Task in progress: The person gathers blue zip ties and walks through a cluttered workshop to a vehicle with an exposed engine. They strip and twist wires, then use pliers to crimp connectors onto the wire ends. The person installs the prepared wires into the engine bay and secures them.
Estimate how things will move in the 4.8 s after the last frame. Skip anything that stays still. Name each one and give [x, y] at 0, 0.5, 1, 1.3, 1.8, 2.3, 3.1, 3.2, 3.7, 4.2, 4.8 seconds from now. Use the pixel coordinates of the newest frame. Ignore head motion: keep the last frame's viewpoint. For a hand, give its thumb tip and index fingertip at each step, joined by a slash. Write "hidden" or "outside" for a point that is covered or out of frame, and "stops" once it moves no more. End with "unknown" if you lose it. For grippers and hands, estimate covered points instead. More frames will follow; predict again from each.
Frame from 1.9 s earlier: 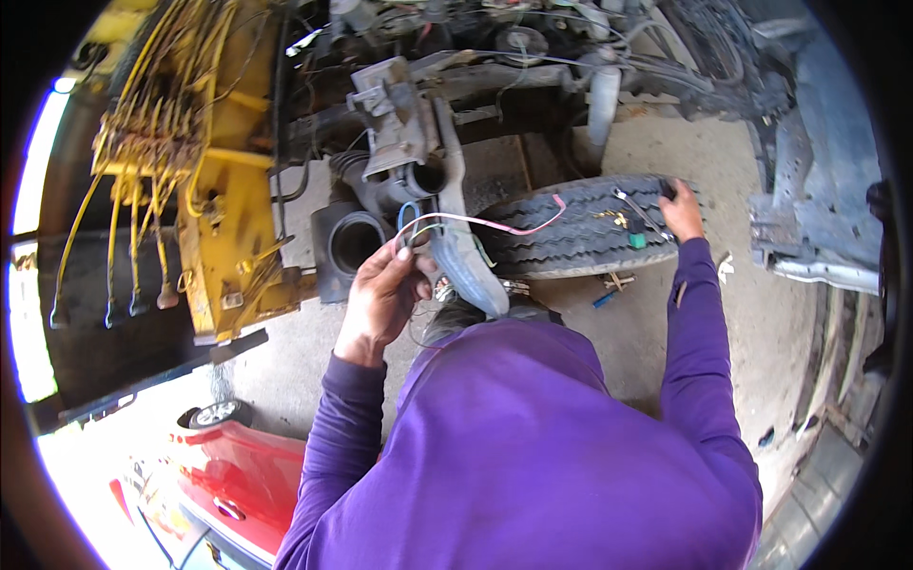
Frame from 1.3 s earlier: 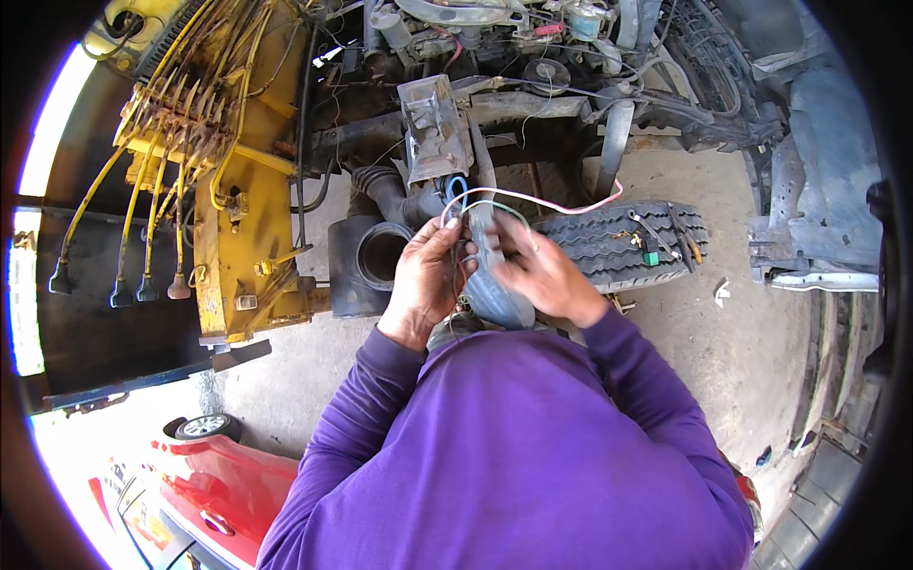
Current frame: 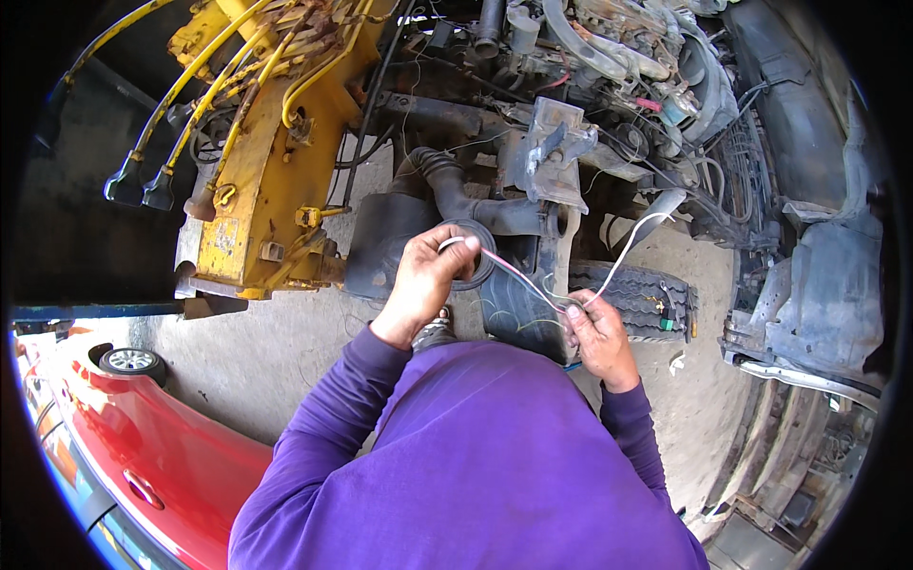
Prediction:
bundle of coloured wires: [521, 278] [550, 281] [549, 269] [609, 276] [580, 269] [588, 278] [565, 279] [561, 278] [589, 272] stops
left hand: [478, 244]/[478, 246] [542, 298]/[545, 279] [507, 259]/[501, 249] [449, 216]/[449, 214] [560, 296]/[557, 293] [561, 315]/[553, 305] [576, 236]/[581, 238] [576, 234]/[580, 238] [585, 261]/[587, 264] [590, 268]/[589, 272] [590, 271]/[586, 276]
right hand: [574, 304]/[563, 306] [552, 285]/[545, 283] [591, 265]/[582, 273] [634, 263]/[621, 269] [602, 258]/[580, 263] [592, 270]/[575, 268] [543, 312]/[530, 323] [546, 318]/[535, 317] [603, 264]/[600, 263] [603, 275]/[600, 266] [600, 284]/[603, 270]

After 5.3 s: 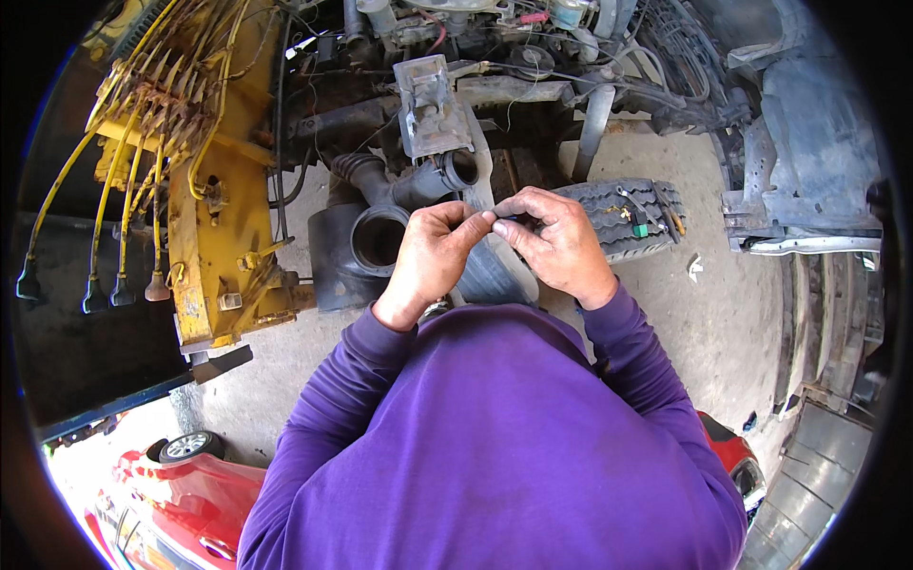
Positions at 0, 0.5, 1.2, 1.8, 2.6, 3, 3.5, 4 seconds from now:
bundle of coloured wires: [485, 222] [463, 226] [478, 224] [464, 219] [463, 226] [425, 218] [407, 191] [405, 210]
pliers: [668, 212] [668, 212] [668, 212] [659, 208] [572, 213] [498, 210] [468, 217] [454, 209]
left hand: [489, 217]/[487, 234] [471, 214]/[470, 227] [476, 220]/[480, 231] [465, 207]/[472, 204] [464, 202]/[466, 202] [427, 192]/[430, 207] [422, 190]/[423, 189] [412, 200]/[417, 209]
right hand: [505, 224]/[503, 216] [542, 178]/[533, 189] [498, 222]/[502, 210] [672, 232]/[678, 210] [575, 240]/[589, 228] [508, 243]/[509, 214] [468, 250]/[478, 233] [476, 238]/[484, 224]

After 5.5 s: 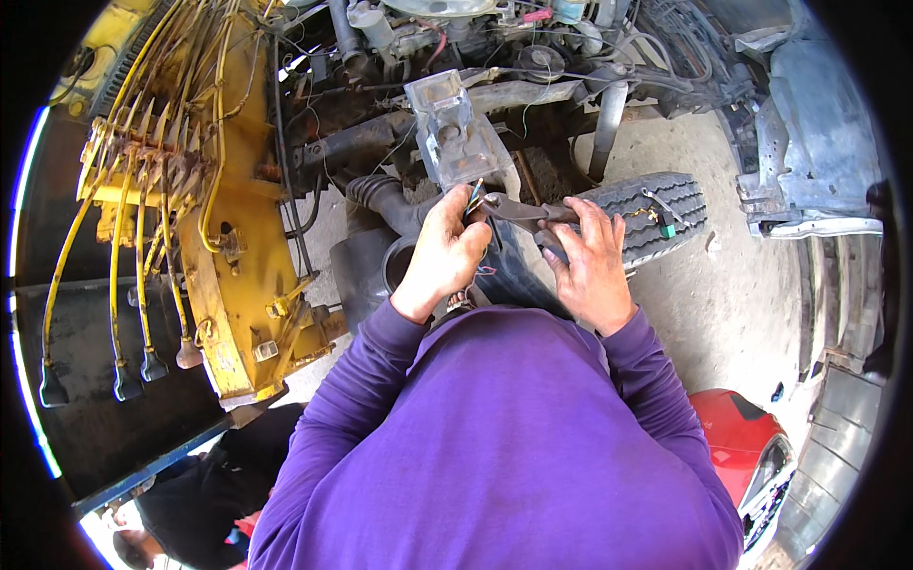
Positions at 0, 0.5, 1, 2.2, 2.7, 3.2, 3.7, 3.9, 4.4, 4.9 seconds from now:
bundle of coloured wires: [475, 214] [481, 224] [488, 225] [493, 241] [502, 259] [516, 253] [505, 249] [482, 243] [489, 281] [517, 263]
pliers: [534, 218] [533, 230] [533, 231] [548, 262] [554, 262] [556, 265] [653, 260] [693, 213] [674, 195] [674, 190]
left hand: [480, 228]/[480, 218] [487, 236]/[478, 228] [486, 208]/[490, 210] [507, 233]/[496, 243] [512, 249]/[511, 266] [548, 266]/[521, 258] [528, 248]/[506, 259] [504, 240]/[492, 251] [505, 274]/[494, 283] [534, 260]/[521, 268]
right hand: [553, 259]/[552, 229] [560, 262]/[559, 238] [542, 270]/[554, 255] [548, 294]/[554, 275] [570, 293]/[579, 277] [563, 301]/[571, 284] [641, 266]/[655, 259] [683, 238]/[691, 226] [682, 221]/[680, 202] [675, 213]/[679, 196]

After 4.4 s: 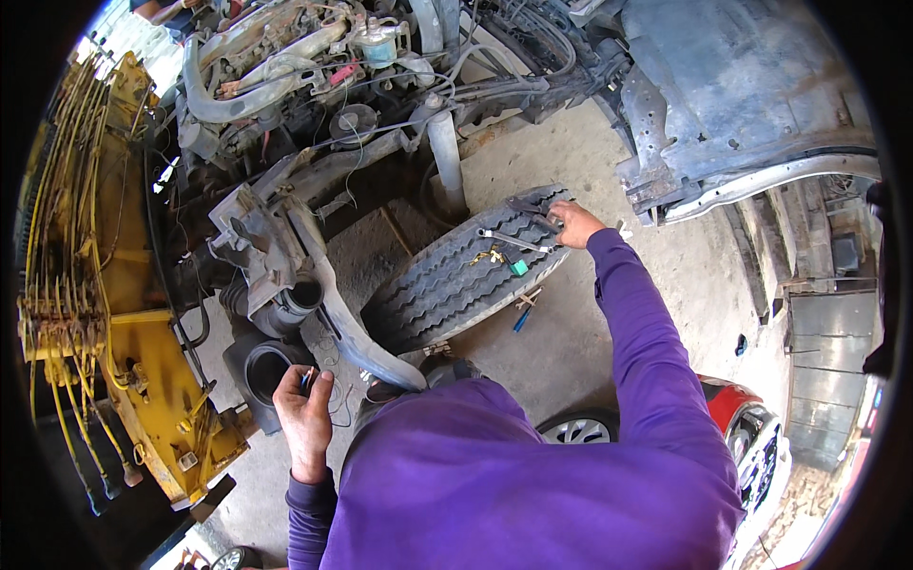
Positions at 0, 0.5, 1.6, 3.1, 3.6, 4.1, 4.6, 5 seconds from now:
bundle of coloured wires: [312, 385] [330, 364] [292, 325] hidden hidden [286, 301] [249, 334] [252, 417]
dark-framed eyeglasses: hidden hidden [356, 370] [375, 230] [363, 235] [357, 185] [160, 344] outside
left hand: [326, 374]/[319, 384] [345, 356]/[337, 367] [309, 320]/[306, 327] [249, 296]/[253, 306] [266, 300]/[274, 316] [275, 278]/[278, 278] [235, 305]/[249, 313] [214, 411]/[238, 416]
right hand: [555, 238]/[549, 216] [543, 232]/[546, 212] [513, 303]/[516, 261] [394, 217]/[388, 211] [392, 210]/[384, 205] [385, 147]/[384, 142] [202, 230]/[203, 200] unknown

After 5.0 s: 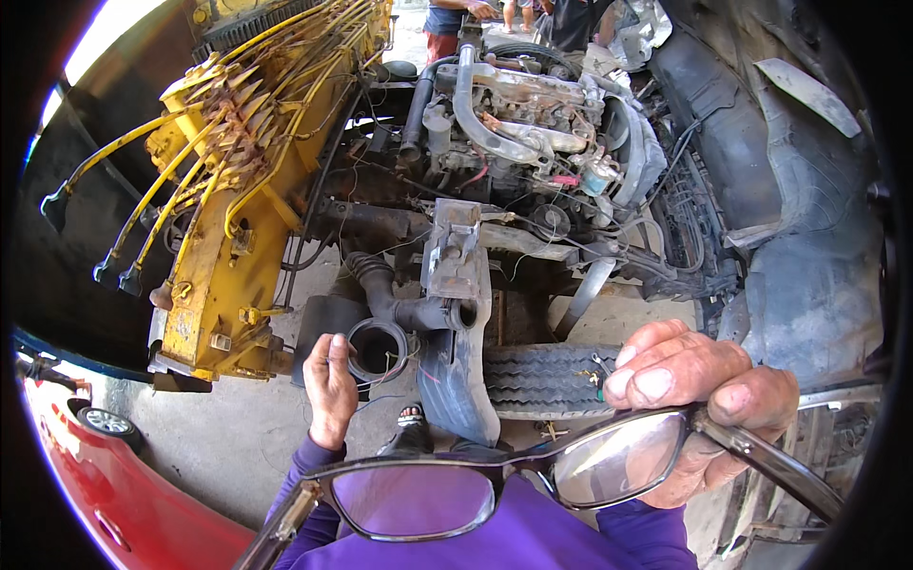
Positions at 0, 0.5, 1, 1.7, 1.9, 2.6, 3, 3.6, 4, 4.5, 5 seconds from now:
bundle of coloured wires: [368, 363] [354, 371] [380, 351] [463, 347] [468, 353] [479, 372] [467, 357] [448, 360] [469, 357] [459, 346] [468, 347]
dark-framed eyeglasses: [521, 470] outside hidden hidden hidden hidden hidden hidden hidden hidden hidden
small brass crimp connector: hidden hidden hidden hidden hidden hidden hidden hidden [517, 345] [487, 339] [495, 343]
left hand: [340, 332]/[347, 353] [338, 314]/[347, 341] [364, 317]/[366, 310] [469, 312]/[472, 316] [478, 327]/[480, 333] [488, 339]/[489, 344] [479, 325]/[474, 329] [457, 334]/[458, 335] [482, 340]/[480, 340] [478, 337]/[474, 338] [485, 342]/[481, 345]
right hand: [692, 460]/[731, 393] outside unknown

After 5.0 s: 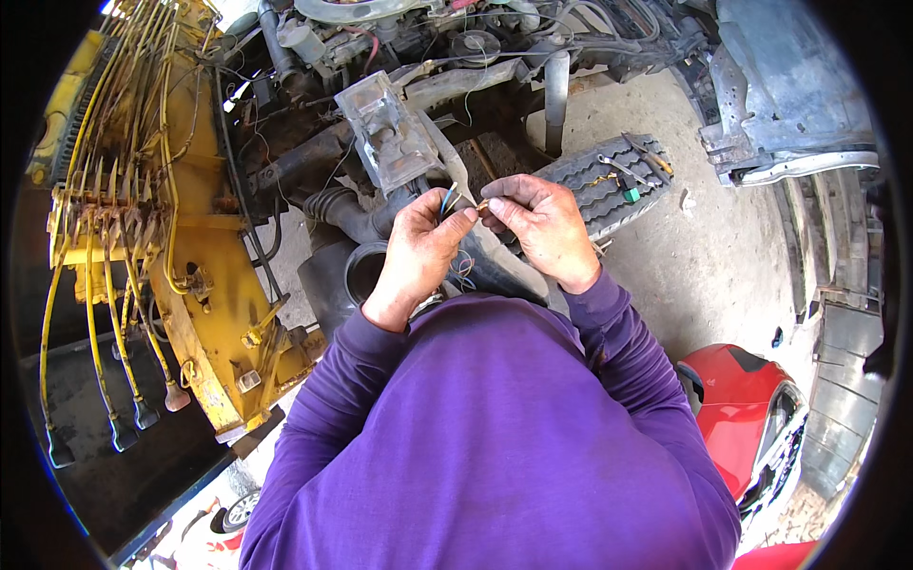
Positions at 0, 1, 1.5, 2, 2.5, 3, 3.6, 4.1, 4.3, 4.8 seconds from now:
bundle of coloured wires: [456, 228] [447, 252] [452, 241] [439, 236] [428, 240] [439, 233] [427, 214] [426, 220] [428, 220] [424, 204]
pliers: [649, 157] [634, 150] [580, 182] [503, 218] [495, 222] [498, 219] [497, 224] stops
small brass crimp connector: [482, 207] [455, 225] [462, 204] [457, 205] [452, 211] [460, 197] [458, 189] stops
left hand: [471, 212]/[469, 217] [443, 233]/[441, 232] [451, 214]/[451, 216] [442, 211]/[446, 210] [431, 213]/[434, 217] [439, 204]/[436, 210] [441, 198]/[445, 203] stops
right hand: [494, 201]/[485, 194] [641, 170]/[650, 153] [586, 210]/[593, 196] [513, 254]/[521, 231] [511, 256]/[519, 230] [509, 251]/[520, 227] [503, 253]/[518, 234] [496, 257]/[511, 236] [495, 259]/[510, 238] [495, 264]/[507, 246]

